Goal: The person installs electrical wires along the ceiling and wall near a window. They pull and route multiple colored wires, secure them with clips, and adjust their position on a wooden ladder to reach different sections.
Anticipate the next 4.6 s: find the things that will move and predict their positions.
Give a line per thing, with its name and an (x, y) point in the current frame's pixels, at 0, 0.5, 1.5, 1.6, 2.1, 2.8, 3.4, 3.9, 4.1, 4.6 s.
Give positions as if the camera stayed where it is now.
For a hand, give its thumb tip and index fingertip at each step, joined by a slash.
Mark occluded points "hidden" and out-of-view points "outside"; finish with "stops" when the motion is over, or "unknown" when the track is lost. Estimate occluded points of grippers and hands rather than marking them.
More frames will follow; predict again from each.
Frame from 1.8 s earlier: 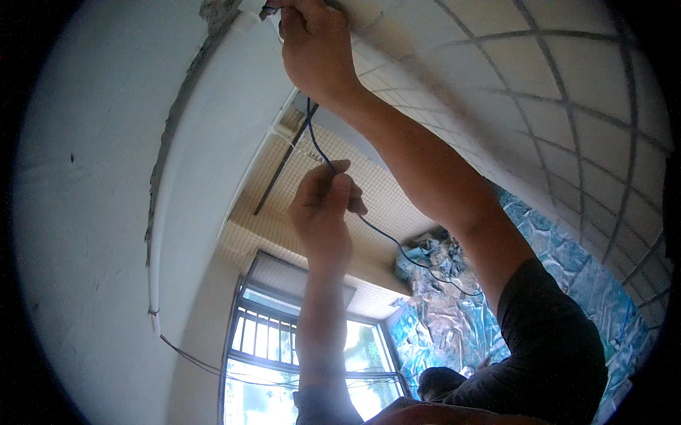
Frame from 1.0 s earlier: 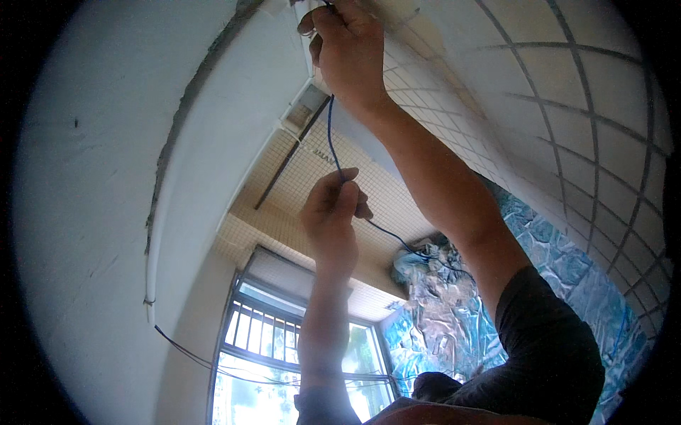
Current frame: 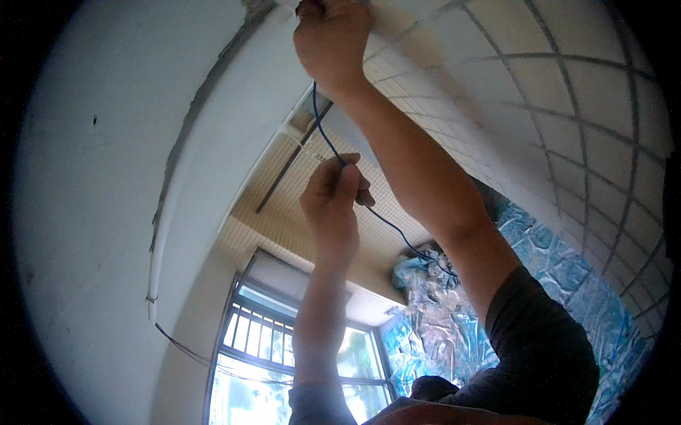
blue electrical wire: (336, 154) (332, 170) (335, 154) (330, 148) (324, 149) (327, 144) (339, 139) (342, 123) (337, 127) (346, 96)
left hand: (351, 166)/(356, 162) (350, 180)/(353, 178) (344, 166)/(348, 161) (343, 161)/(347, 155) (340, 161)/(342, 153) (339, 158)/(342, 152) (350, 153)/(355, 147) (353, 141)/(355, 134) (351, 139)/(353, 133) (357, 110)/(360, 104)
right hand: (314, 1)/(307, 7) (314, 11)/(306, 24) (327, 13)/(316, 0) (330, 7)/outside (323, 4)/(311, 3) (324, 6)/(311, 8) (294, 19)/(288, 30) (326, 6)/(317, 22) (315, 17)/(307, 28) outside/(323, 11)

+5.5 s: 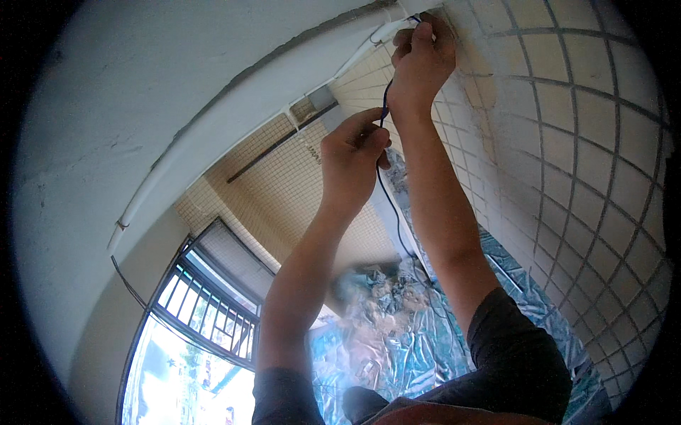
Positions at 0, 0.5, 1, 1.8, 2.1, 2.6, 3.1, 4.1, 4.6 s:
blue electrical wire: (383, 115) (373, 109) (399, 106) (395, 102) (405, 108) (392, 104) (375, 107) (401, 116) (388, 109)
left hand: (387, 132)/(383, 115) (377, 124)/(374, 110) (398, 115)/(400, 104) (404, 115)/(399, 95) (405, 117)/(399, 99) (398, 121)/(391, 101) (387, 124)/(376, 100) (407, 138)/(399, 107) (394, 126)/(386, 100)
right hand: (421, 26)/(416, 20) (414, 31)/(403, 29) (417, 37)/(410, 25) (412, 24)/(403, 25) (414, 38)/(408, 25) (401, 43)/(396, 25) (404, 34)/(394, 26) (410, 36)/(401, 27) (413, 26)/(404, 19)

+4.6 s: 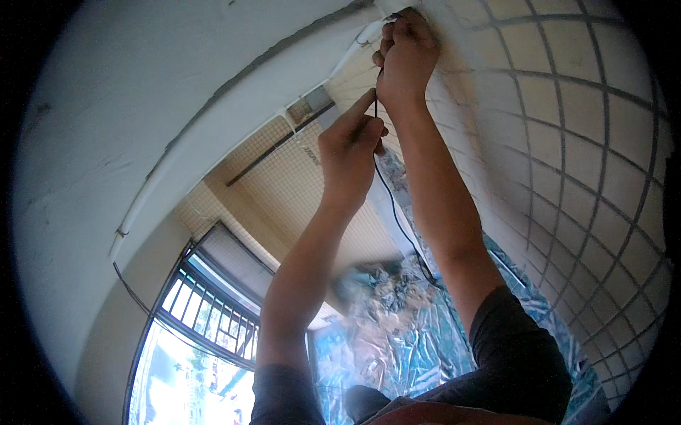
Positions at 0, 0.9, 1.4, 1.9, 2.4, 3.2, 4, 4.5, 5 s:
blue electrical wire: (376, 108) (389, 110) (397, 109) (388, 114) (383, 117) (373, 111) (375, 132) (428, 142) (383, 153)
bunch of red and dark wires: (133, 294) (133, 294) (133, 294) (133, 294) (133, 294) (133, 294) (133, 294) (136, 290) (126, 313)
left hand: (381, 125)/(373, 99) (390, 128)/(384, 100) (396, 127)/(395, 98) (391, 131)/(386, 104) (385, 135)/(380, 114) (378, 122)/(373, 102) (342, 209)/(324, 175) (139, 297)/(128, 290) (106, 284)/(104, 275)
right hand: (398, 21)/(389, 15) (405, 14)/(392, 15) (410, 24)/(401, 29) (399, 31)/(392, 21) (400, 41)/(395, 26) (392, 34)/(383, 24) (403, 34)/(402, 27) (433, 50)/(427, 37) (401, 30)/(400, 27)

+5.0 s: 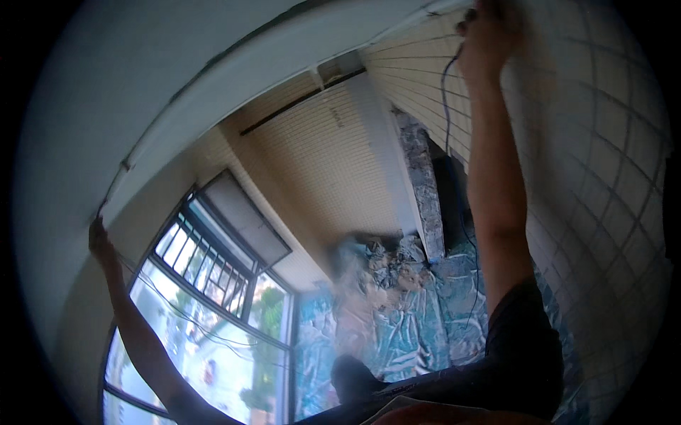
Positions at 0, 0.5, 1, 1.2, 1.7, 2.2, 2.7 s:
blue electrical wire: (447, 117) (449, 91) (468, 110) (453, 103) (454, 98) (470, 107) (456, 113)
bunch of red and dark wires: (119, 256) (127, 244) (127, 244) (132, 247) (133, 244) (132, 239) (130, 253)
left hand: (101, 223)/(100, 213) (105, 216)/(105, 208) (110, 213)/(109, 201) (114, 205)/(117, 197) (111, 200)/(117, 202) (110, 203)/(112, 200) (112, 207)/(115, 206)

